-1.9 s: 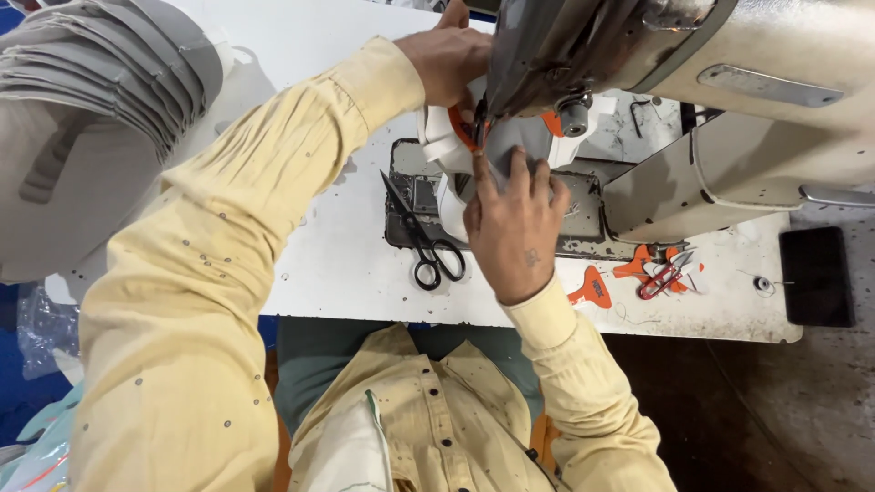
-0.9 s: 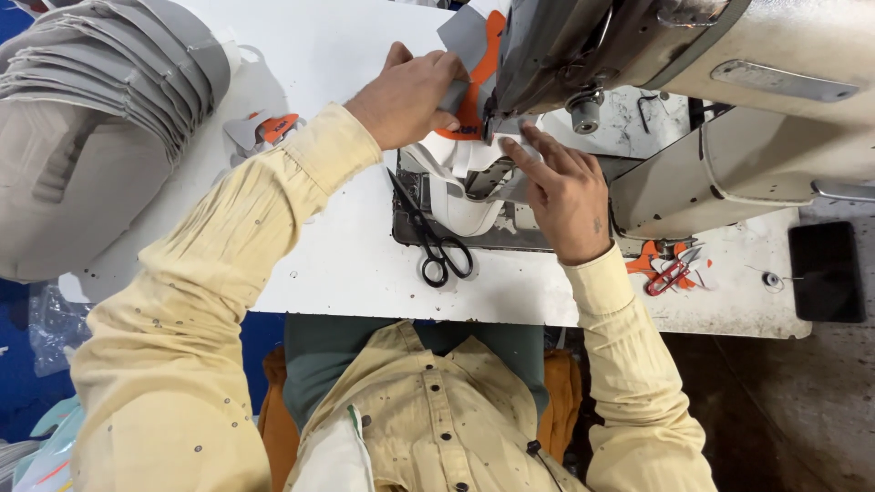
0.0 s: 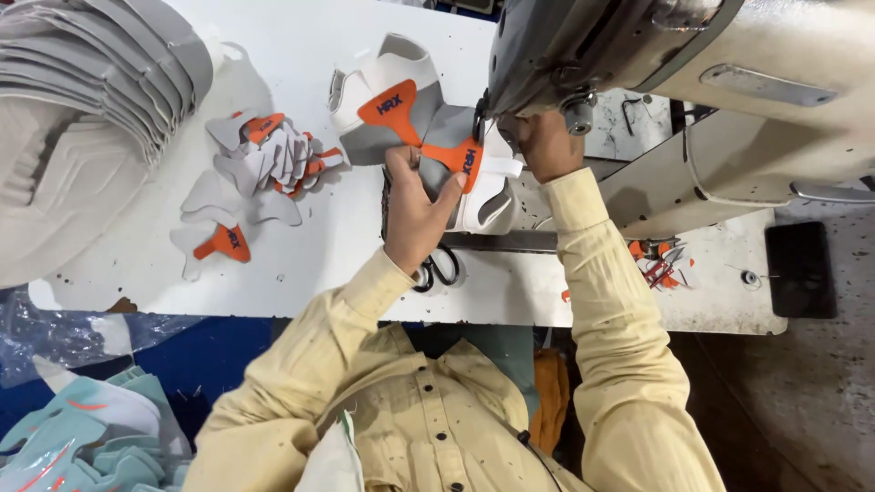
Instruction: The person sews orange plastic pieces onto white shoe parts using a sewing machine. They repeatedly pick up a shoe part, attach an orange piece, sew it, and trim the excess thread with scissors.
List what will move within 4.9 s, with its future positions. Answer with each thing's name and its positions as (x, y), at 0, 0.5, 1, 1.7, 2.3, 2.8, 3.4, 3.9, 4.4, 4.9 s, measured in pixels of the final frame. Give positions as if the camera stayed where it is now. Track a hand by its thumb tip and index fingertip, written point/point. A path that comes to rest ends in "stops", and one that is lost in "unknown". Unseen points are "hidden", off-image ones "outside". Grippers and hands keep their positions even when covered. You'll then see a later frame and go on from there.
grey and white shoe upper with orange tab: (387, 107) (391, 101) (384, 111) (380, 135) hidden hidden hidden hidden hidden hidden
grey and white shoe upper with orange tab: (472, 167) (480, 157) (470, 169) (470, 169) (455, 162) (466, 153) (469, 154) (461, 152) (453, 155) (464, 158)
black scissors: (432, 267) (432, 267) (405, 253) (426, 215) (433, 256) stops
left hand: (462, 178)/(423, 156) (479, 156)/(435, 147) (390, 122)/(331, 79) (385, 173)/(358, 151) (416, 145)/(417, 156) (464, 147)/(456, 127) (462, 129)/(445, 118) (461, 133)/(441, 125) (404, 131)/(407, 100) (440, 212)/(446, 169)
right hand: (516, 117)/(515, 95) (502, 114)/(498, 97) (420, 277)/(425, 243) (421, 249)/(440, 227) (472, 240)/(482, 212) (484, 211)/(481, 180) (513, 181)/(499, 146) (516, 185)/(497, 146) (506, 187)/(492, 154) (513, 173)/(494, 155)

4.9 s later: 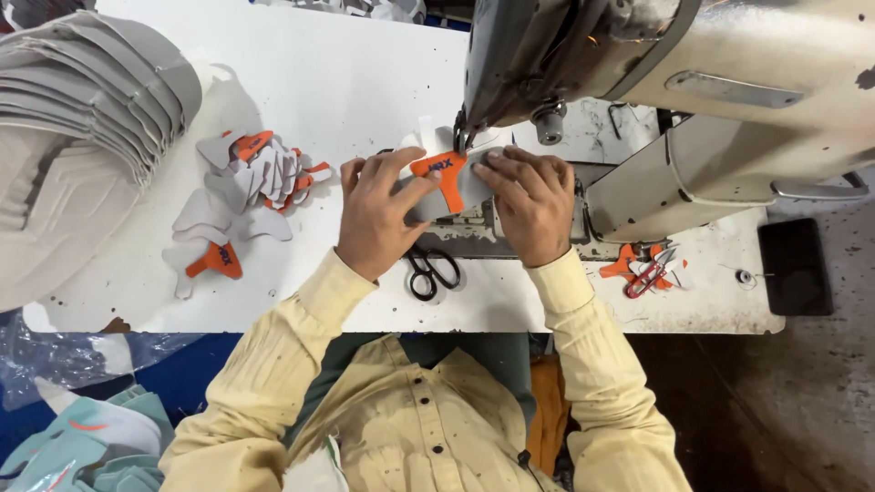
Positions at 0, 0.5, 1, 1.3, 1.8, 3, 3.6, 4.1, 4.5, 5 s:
grey and white shoe upper with orange tab: (451, 171) (455, 169) (457, 153) (461, 140) (464, 132) stops
grey and white shoe upper: (57, 208) (57, 208) (57, 208) (57, 208) (57, 208) (57, 208) (83, 235) (214, 302) (408, 249) (426, 217)
white fabric strip: hidden hidden hidden hidden hidden hidden hidden (420, 313) (511, 271) (509, 286)
left hand: (430, 223)/(435, 181) (465, 226)/(454, 187) (452, 203)/(455, 165) (437, 187)/(446, 156) (429, 158)/(435, 140) (94, 294)/(19, 309) (58, 305)/(6, 323) (124, 335)/(98, 324) (416, 267)/(406, 242) (454, 254)/(443, 229)
right hand: (501, 184)/(482, 167) (508, 159)/(485, 153) (515, 155)/(492, 146) (509, 154)/(499, 149) (739, 212)/(782, 184) outside (388, 383)/(355, 373) (422, 321)/(408, 299) (477, 282)/(488, 259) (497, 261)/(485, 249)

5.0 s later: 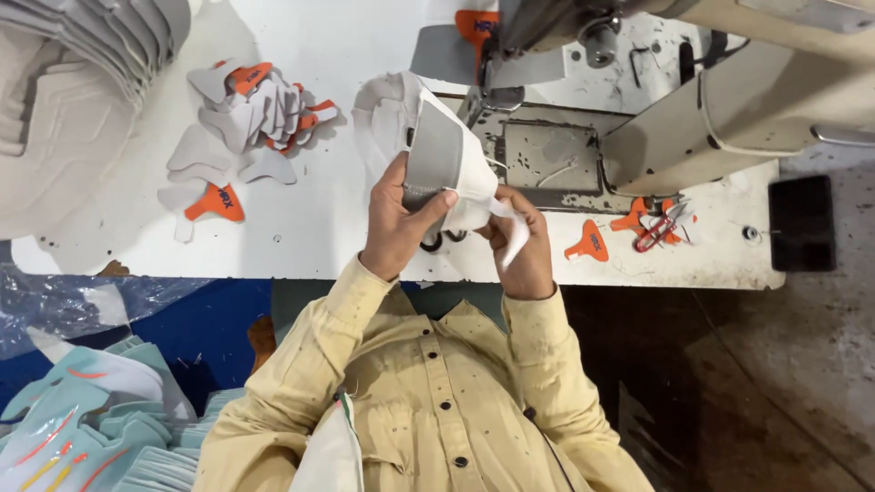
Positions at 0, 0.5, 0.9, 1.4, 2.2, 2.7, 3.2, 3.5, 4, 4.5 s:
grey and white shoe upper: (427, 153) (427, 151) (423, 148) (419, 146) (419, 153) (415, 155) (412, 150) (410, 148) (423, 158) (417, 156)
orange HRX plastic piece: (217, 202) (217, 202) (217, 202) (217, 202) (217, 202) (217, 202) (217, 202) (217, 202) (204, 205) (339, 210)
white fabric strip: (511, 232) (453, 196) (453, 194) (460, 191) (461, 208) (466, 201) (466, 198) (469, 198) (477, 200) (471, 188)
left hand: (455, 196)/(444, 168) (449, 210)/(402, 135) (447, 194)/(422, 165) (442, 195)/(429, 163) (439, 207)/(429, 170) (436, 202)/(428, 161) (436, 193)/(423, 164) (421, 193)/(406, 173) (229, 205)/(190, 198) (330, 209)/(321, 198)
right hand: (500, 206)/(487, 193) (480, 199)/(471, 189) (472, 202)/(467, 182) (490, 191)/(468, 179) (525, 198)/(484, 190) (481, 206)/(471, 193) (504, 196)/(473, 186) (459, 198)/(465, 189) (467, 195)/(474, 188) (463, 186)/(467, 177)

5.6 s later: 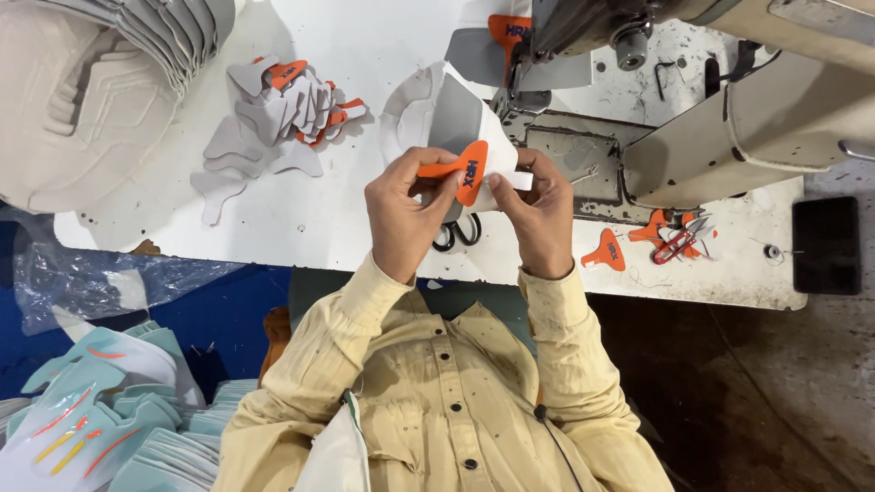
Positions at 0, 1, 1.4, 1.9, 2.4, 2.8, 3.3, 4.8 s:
grey and white shoe upper: (448, 137) (466, 218) (511, 238) (502, 138) (503, 130) (504, 109) (504, 112) (492, 97)
orange HRX plastic piece: (465, 171) (471, 253) (507, 256) (502, 130) (498, 120) (497, 105) (499, 99) (484, 58)
white fabric strip: (514, 180) (496, 304) (511, 304) (500, 173) (496, 162) (492, 145) (494, 137) (483, 98)
left hand: (459, 172)/(449, 159) (465, 254)/(464, 209) (506, 262)/(506, 219) (501, 128)/(495, 68) (496, 116)/(494, 63) (490, 106)/(482, 47) (490, 92)/(485, 25) (479, 54)/(475, 14)
right hand: (492, 177)/(496, 160) (504, 254)/(537, 204) (570, 280)/(519, 231) (565, 159)/(525, 103) (557, 148)/(521, 90) (555, 142)/(528, 99) (564, 136)/(539, 102) (569, 115)/(535, 72)

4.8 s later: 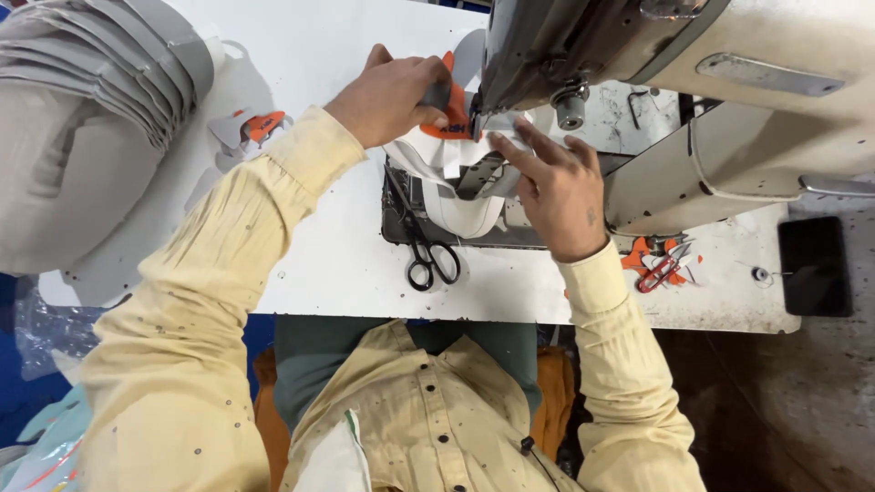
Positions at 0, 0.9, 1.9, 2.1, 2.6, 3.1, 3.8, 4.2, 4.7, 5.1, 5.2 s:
grey and white shoe upper with orange tab: (465, 61) (441, 78) (369, 122) (371, 139) (361, 147) (362, 136) (366, 153) (333, 156) hidden hidden hidden
grey and white shoe upper: (462, 153) (453, 166) (450, 163) (457, 172) (454, 169) (459, 173) (454, 172) (454, 172) (468, 150) (459, 151) (459, 151)
orange HRX plastic piece: (451, 120) (446, 136) (445, 137) (449, 150) (447, 149) (450, 145) (440, 151) (440, 151) (453, 130) (445, 128) (444, 125)
black scissors: (422, 243) (422, 243) (422, 243) (422, 243) (416, 302) (433, 318) (407, 281) (384, 240) (429, 265) stops
white fabric strip: (451, 159) (481, 167) hidden hidden hidden hidden hidden hidden hidden (492, 128) (491, 126)
left hand: (445, 118)/(439, 83) (450, 151)/(427, 105) (454, 154)/(412, 140) (457, 163)/(417, 150) (456, 161)/(418, 149) (442, 178)/(410, 159) (374, 165)/(356, 154) (350, 174)/(329, 165) (428, 140)/(434, 143) (457, 148)/(445, 135) (456, 144)/(444, 132)
right hand: (532, 170)/(494, 136) (537, 136)/(529, 120) (543, 157)/(537, 153) (459, 270)/(452, 258) (422, 296)/(433, 280) (439, 319)/(439, 305) (421, 300)/(433, 284) (399, 240)/(413, 234) (464, 245)/(469, 225) (471, 214)/(469, 179) (472, 211)/(467, 176)

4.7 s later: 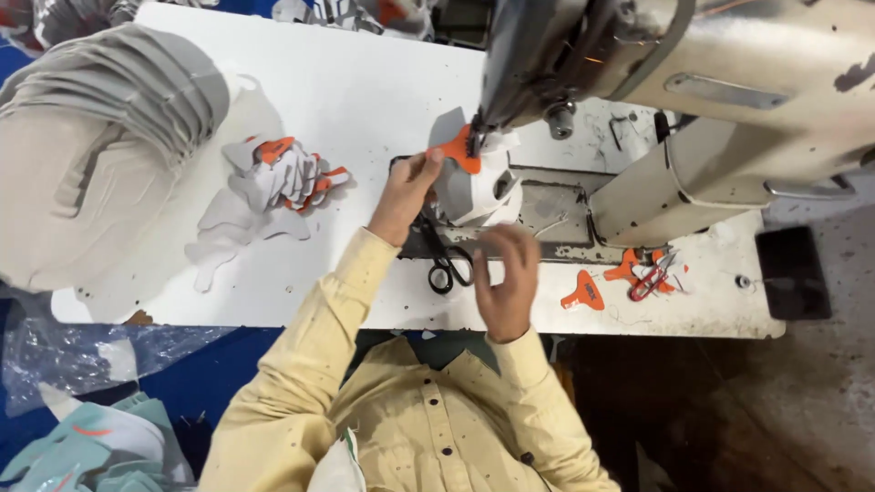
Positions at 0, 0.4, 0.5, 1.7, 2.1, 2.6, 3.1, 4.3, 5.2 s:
grey and white shoe upper: (476, 167) (470, 165) (470, 165) (462, 163) (465, 177) (463, 174) (467, 184) (480, 153) (479, 146)
orange HRX plastic piece: (462, 149) (457, 145) (456, 142) (449, 132) (451, 175) (455, 175) (467, 182) (461, 135) (469, 136)
white fabric strip: hidden (499, 145) (498, 144) hidden hidden (444, 137) (436, 157) hidden hidden
left hand: (439, 158)/(443, 162) (467, 164)/(455, 153) (466, 160)/(454, 150) (417, 155)/(404, 138) (426, 194)/(431, 172) (449, 215)/(452, 181) (479, 230)/(472, 189) (452, 177)/(466, 155) (84, 299)/(51, 311)
right hand: (473, 253)/(478, 234) (481, 223)/(479, 190) (482, 221)/(478, 187) (518, 201)/(494, 158) (498, 208)/(499, 168) (512, 193)/(493, 174) (515, 168)/(501, 161) (728, 206)/(756, 193) (514, 285)/(503, 277)

